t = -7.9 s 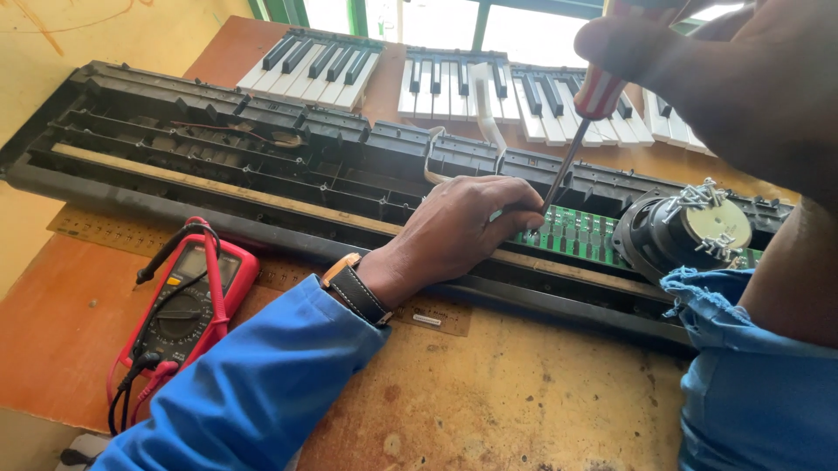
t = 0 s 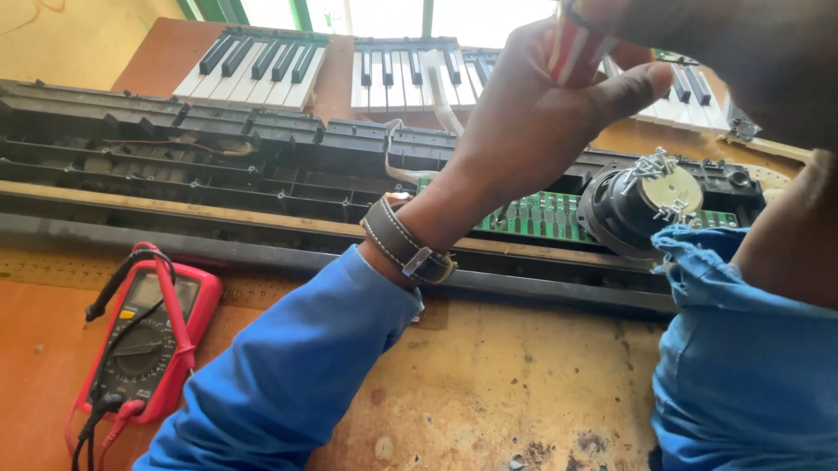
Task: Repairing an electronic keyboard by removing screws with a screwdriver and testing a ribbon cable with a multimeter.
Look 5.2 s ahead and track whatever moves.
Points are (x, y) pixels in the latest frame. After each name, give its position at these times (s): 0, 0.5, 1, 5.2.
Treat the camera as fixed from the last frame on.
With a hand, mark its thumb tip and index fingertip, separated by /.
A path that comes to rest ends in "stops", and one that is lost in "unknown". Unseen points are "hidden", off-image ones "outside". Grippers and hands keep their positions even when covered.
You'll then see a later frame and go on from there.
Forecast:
red-handled screwdriver: (574, 63) (588, 82) (572, 75) hidden
round speaker with screws on its magnet: (644, 204) (644, 204) (644, 204) (653, 227)
left hand: (662, 76)/(645, 84) (654, 113)/(604, 129) (659, 65)/(633, 112) (689, 257)/(636, 198)

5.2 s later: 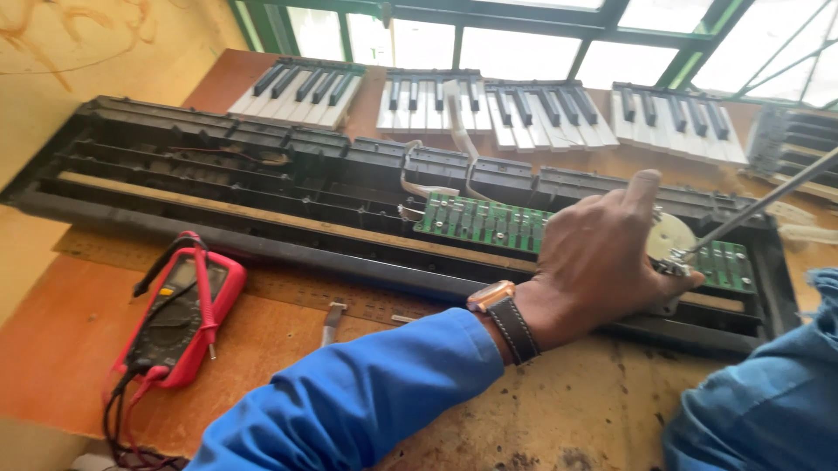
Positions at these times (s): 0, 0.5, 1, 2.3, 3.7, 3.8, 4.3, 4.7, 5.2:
round speaker with screws on its magnet: (663, 246) (672, 242) (662, 242) (753, 246) hidden hidden hidden hidden hidden
black keyboard chassis: (399, 213) (399, 213) (399, 213) (399, 213) (399, 213) (399, 213) (368, 236) (417, 228) (416, 245)
red digital multimeter: (179, 318) (179, 318) (179, 318) (179, 318) (179, 318) (179, 318) (179, 318) (179, 318) (183, 343)
long brown circuit board with ribbon cable: (268, 287) (268, 287) (268, 287) (268, 287) (268, 287) (268, 287) (268, 287) (268, 287) (279, 303)
left hand: (701, 278)/(647, 217) (714, 275)/(697, 201) (715, 273)/(689, 209) (798, 276)/(786, 199) (702, 277)/(714, 205) (543, 232)/(541, 174) (248, 309)/(247, 253) (234, 332)/(201, 238) (214, 364)/(162, 274)

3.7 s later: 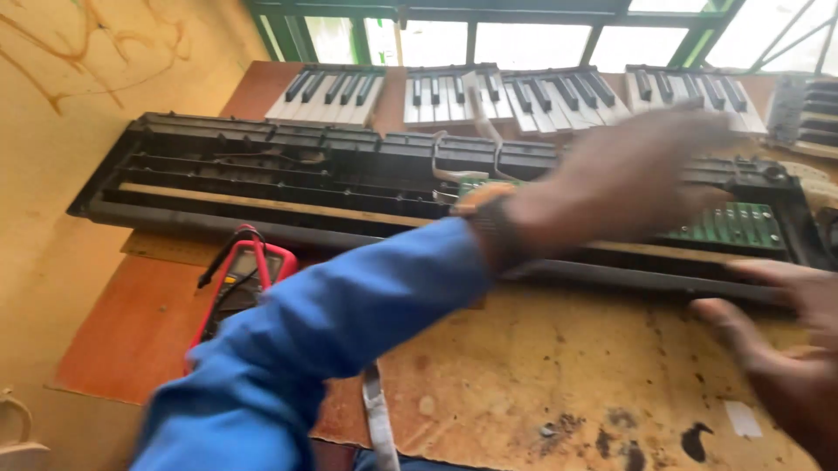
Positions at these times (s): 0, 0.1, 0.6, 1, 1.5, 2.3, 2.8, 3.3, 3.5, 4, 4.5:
black keyboard chassis: (426, 196) (426, 196) (399, 193) (444, 189) (448, 194) stops
red digital multimeter: (244, 288) (244, 288) (244, 288) (244, 288) (231, 287) (256, 292) (273, 296) stops
black test probe: (213, 266) (213, 266) hidden hidden hidden (252, 276) (164, 224) (233, 262) (417, 310) (423, 319) (482, 291)
red test probe: (262, 266) (262, 266) (262, 266) (262, 266) (262, 266) (316, 339) (448, 247) (602, 288) (601, 327) (595, 328) (595, 317)
long brown circuit board with ribbon cable: (304, 266) (304, 266) (304, 266) (304, 266) (313, 259) (351, 271) stops
left hand: (725, 205)/(736, 138) (582, 164)/(578, 112) (293, 256)/(289, 204) (283, 275)/(246, 189) (264, 304)/(209, 224) (280, 279)/(303, 252) (214, 207)/(250, 148) (307, 232)/(388, 233) (467, 301)/(472, 305) (447, 297)/(481, 310) (518, 304)/(512, 289)

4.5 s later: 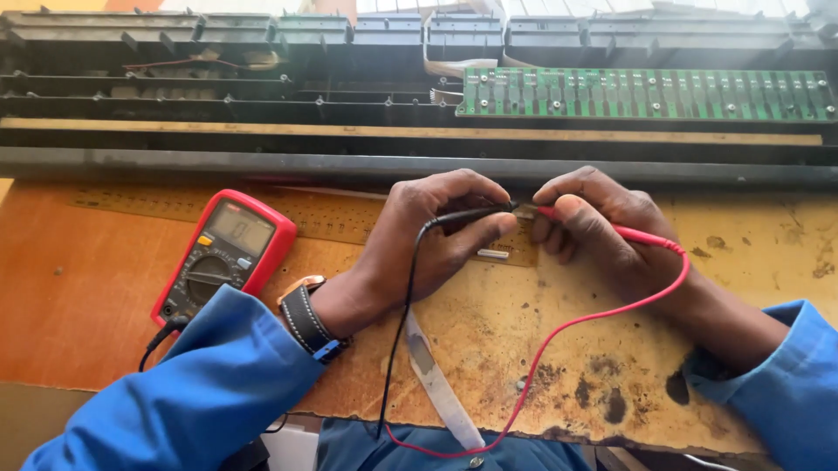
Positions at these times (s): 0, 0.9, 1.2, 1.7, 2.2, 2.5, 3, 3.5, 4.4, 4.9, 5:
red test probe: (605, 228) (610, 248) (605, 248) (607, 242) (604, 242) (605, 243) (606, 244) (604, 248) (611, 253) (610, 253) (600, 258)
left hand: (517, 223)/(508, 206) (515, 224)/(506, 230) (515, 227)/(503, 234) (518, 218)/(504, 225) (515, 221)/(508, 227) (514, 221)/(510, 227) (514, 220)/(510, 229) (517, 221)/(510, 229) (519, 217)/(511, 227) (509, 207)/(501, 220) (509, 204)/(496, 221)
right hand: (562, 200)/(541, 208) (556, 220)/(548, 264) (555, 224)/(540, 260) (554, 217)/(541, 251) (558, 215)/(553, 251) (555, 221)/(551, 249) (552, 222)/(552, 250) (553, 226)/(557, 254) (550, 242)/(561, 244) (547, 250)/(553, 248) (540, 261)/(547, 250)

